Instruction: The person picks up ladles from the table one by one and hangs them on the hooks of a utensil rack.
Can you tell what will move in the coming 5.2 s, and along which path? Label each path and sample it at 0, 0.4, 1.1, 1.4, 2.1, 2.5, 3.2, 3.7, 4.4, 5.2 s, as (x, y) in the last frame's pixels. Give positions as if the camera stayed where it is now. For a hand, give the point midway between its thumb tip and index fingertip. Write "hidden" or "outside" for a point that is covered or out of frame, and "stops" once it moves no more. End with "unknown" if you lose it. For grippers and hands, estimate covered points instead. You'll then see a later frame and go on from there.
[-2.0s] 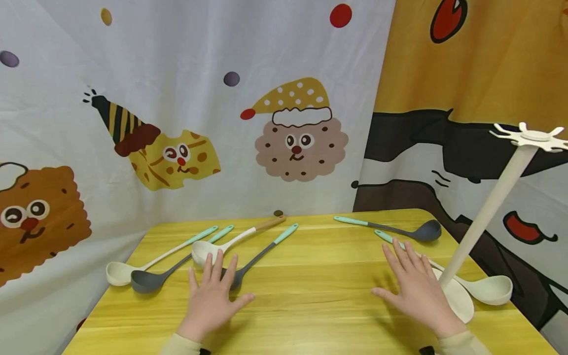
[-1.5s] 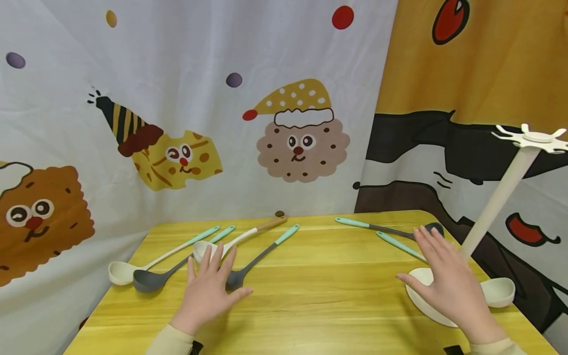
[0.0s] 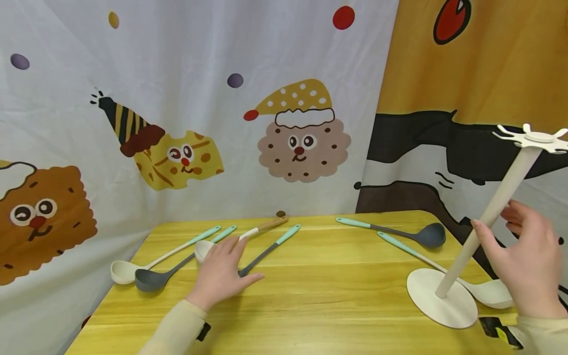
white utensil rack: (483, 225) (481, 226) (479, 226) (473, 226) (433, 217) (397, 211) (350, 200) (328, 201) (311, 204) (305, 206)
left hand: (256, 257) (263, 253) (276, 250) (278, 251) (280, 251) (281, 249) (283, 244) (280, 243) stops
right hand: (497, 214) (494, 211) (489, 208) (483, 206) (437, 199) (401, 191) (350, 182) (326, 184) (307, 186) (301, 190)

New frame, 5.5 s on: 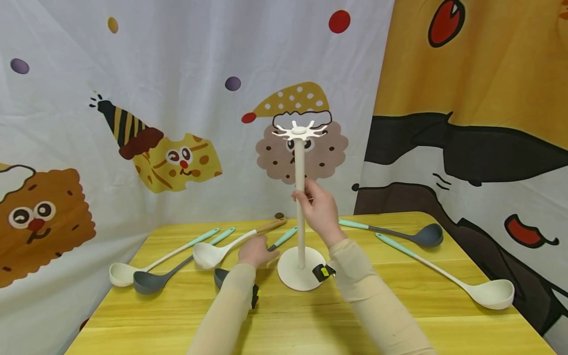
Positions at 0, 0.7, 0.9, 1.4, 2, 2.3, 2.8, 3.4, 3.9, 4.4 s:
gray ladle with mint handle: (269, 249) (269, 249) (270, 249) (270, 249) (270, 249) (269, 248) (269, 241) (270, 232) (269, 224) (268, 218)
left hand: (275, 249) (275, 250) (274, 251) (270, 251) (269, 253) (269, 252) (271, 245) (275, 233) (274, 226) (271, 219)

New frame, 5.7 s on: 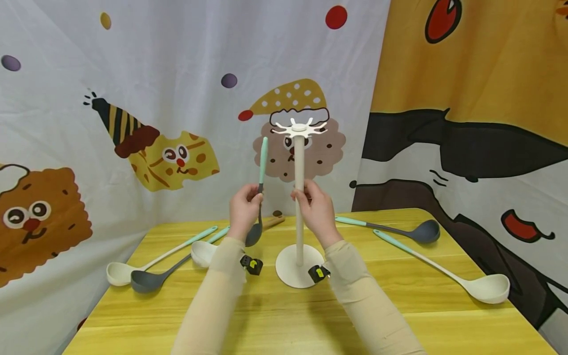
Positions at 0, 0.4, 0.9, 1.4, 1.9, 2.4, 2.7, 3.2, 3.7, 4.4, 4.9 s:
gray ladle with mint handle: (260, 192) (260, 183) (261, 177) (266, 174) (270, 174) (272, 178) (273, 178) (276, 180) (286, 182) stops
left hand: (264, 192) (263, 183) (265, 178) (270, 176) (274, 177) (276, 180) (277, 180) (280, 182) (283, 181) (269, 190) (265, 198)

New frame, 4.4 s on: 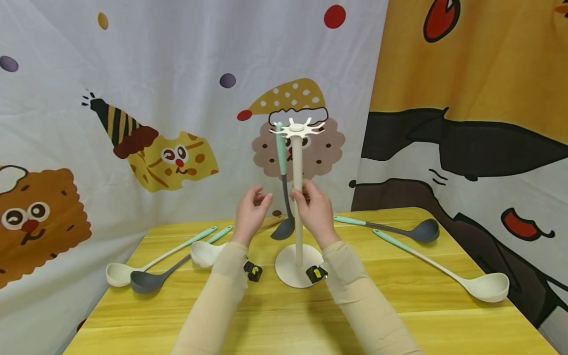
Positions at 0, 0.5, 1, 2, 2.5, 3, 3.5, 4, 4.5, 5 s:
white ladle with wooden handle: (223, 247) (223, 247) (223, 247) (223, 247) (223, 247) (223, 247) (246, 230) (246, 231) (245, 233) (242, 230)
left hand: (268, 190) (264, 198) (258, 207) (253, 221) (251, 227) (246, 232) (245, 235) stops

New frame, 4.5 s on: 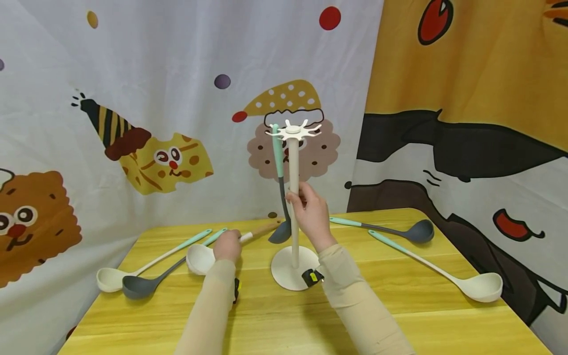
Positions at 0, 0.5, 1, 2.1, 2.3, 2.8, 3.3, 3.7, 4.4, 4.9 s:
white ladle with wooden handle: (241, 239) (239, 235) (239, 231) (238, 220) (238, 218) (237, 208) (237, 198) (237, 191) (242, 185) (244, 187)
left hand: (241, 242) (239, 240) (240, 235) (239, 224) (239, 222) (239, 212) (239, 203) (240, 196) (246, 194) (248, 194)

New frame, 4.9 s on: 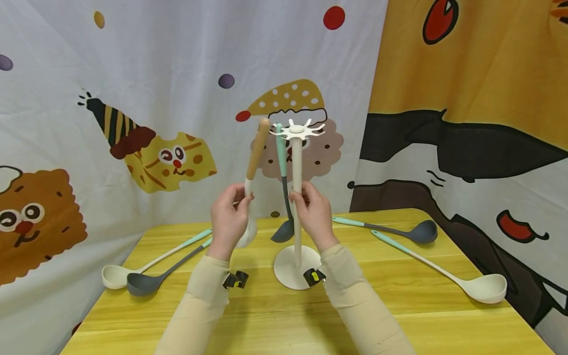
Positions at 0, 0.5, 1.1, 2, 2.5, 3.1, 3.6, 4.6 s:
white ladle with wooden handle: (248, 186) (250, 187) (256, 190) (264, 195) (269, 198) (274, 197) stops
left hand: (252, 193) (254, 195) (259, 198) (269, 204) (274, 208) (261, 202) (250, 206) (236, 218)

